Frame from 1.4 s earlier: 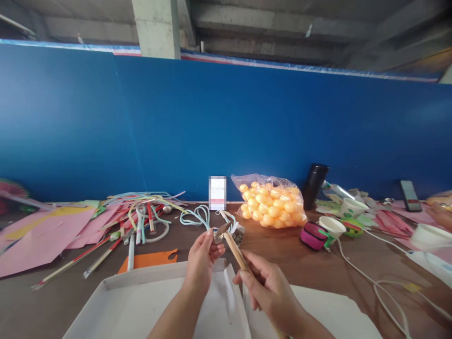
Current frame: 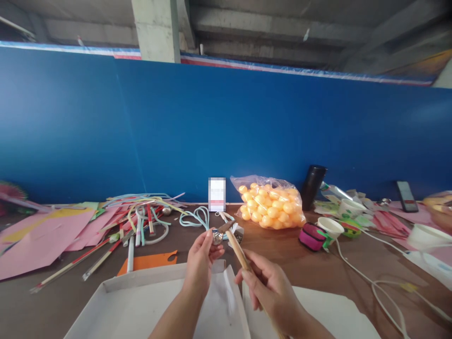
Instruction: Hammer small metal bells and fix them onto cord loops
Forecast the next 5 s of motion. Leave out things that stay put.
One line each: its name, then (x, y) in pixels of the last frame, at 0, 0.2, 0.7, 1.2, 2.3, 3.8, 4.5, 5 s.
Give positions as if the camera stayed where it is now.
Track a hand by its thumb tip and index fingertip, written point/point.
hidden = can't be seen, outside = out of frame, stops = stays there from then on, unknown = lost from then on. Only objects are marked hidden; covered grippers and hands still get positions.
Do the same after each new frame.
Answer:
small wooden-handled hammer: (241, 256) (237, 258) (238, 258) (238, 258) (268, 259) hidden hidden hidden
right hand: (244, 268)/(237, 248) (242, 272)/(234, 253) (241, 271)/(234, 251) (240, 272)/(233, 254) (269, 264)/(267, 253) (238, 234)/(236, 236) (234, 224)/(233, 229) (233, 227)/(233, 231)

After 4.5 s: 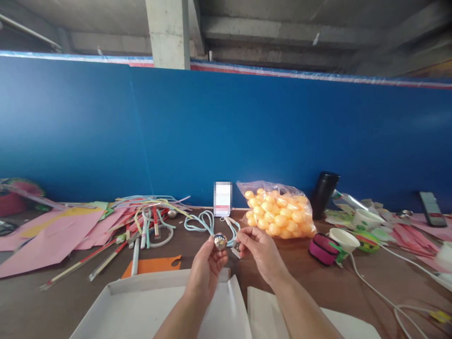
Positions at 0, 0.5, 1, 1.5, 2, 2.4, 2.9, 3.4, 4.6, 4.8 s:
right hand: (240, 232)/(238, 237) (238, 235)/(239, 239) (230, 241)/(227, 243) (231, 243)/(229, 244) (232, 243)/(232, 246) (232, 243)/(233, 247) (232, 243)/(233, 246) stops

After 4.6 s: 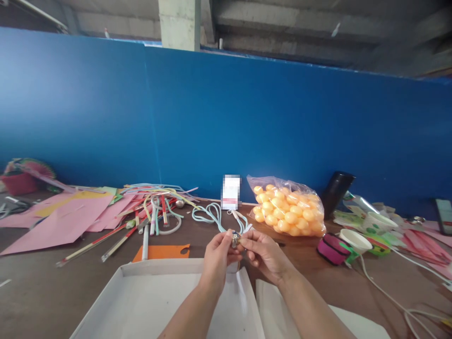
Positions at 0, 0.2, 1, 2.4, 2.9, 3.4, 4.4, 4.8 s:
small wooden-handled hammer: (281, 245) (281, 245) (281, 245) hidden (283, 270) (282, 267) (263, 252) (260, 255)
right hand: (243, 239)/(244, 242) (243, 239)/(244, 242) (241, 239)/(244, 243) (249, 232)/(247, 236) (282, 275)/(288, 271) (287, 279)/(286, 272) (281, 270)/(266, 244) (274, 272)/(262, 246)

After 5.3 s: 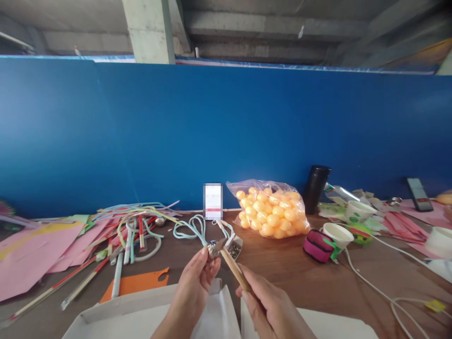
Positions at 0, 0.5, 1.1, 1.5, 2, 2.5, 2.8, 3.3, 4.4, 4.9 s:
left hand: (207, 252)/(209, 249) (205, 253)/(207, 249) (211, 252)/(211, 242) (213, 252)/(211, 240) (211, 251)/(212, 240) (209, 252)/(209, 240) (208, 251)/(209, 241) (204, 250)/(206, 244) (205, 250)/(208, 248) (203, 250)/(209, 247)

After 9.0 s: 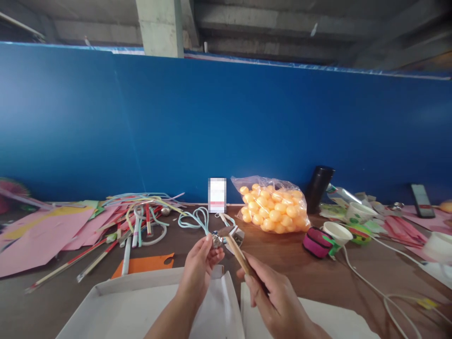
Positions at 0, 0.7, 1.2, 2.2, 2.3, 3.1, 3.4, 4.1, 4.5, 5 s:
small wooden-handled hammer: (242, 260) (243, 260) (243, 259) (240, 264) (240, 264) (274, 252) (284, 253) (293, 270) (297, 287) (297, 287)
right hand: (252, 279)/(241, 252) (252, 279)/(241, 252) (252, 281)/(242, 252) (250, 284)/(239, 256) (250, 284)/(239, 255) (276, 259)/(270, 251) (289, 262)/(282, 251) (298, 276)/(283, 268) (275, 261)/(269, 257) (243, 238)/(240, 241)

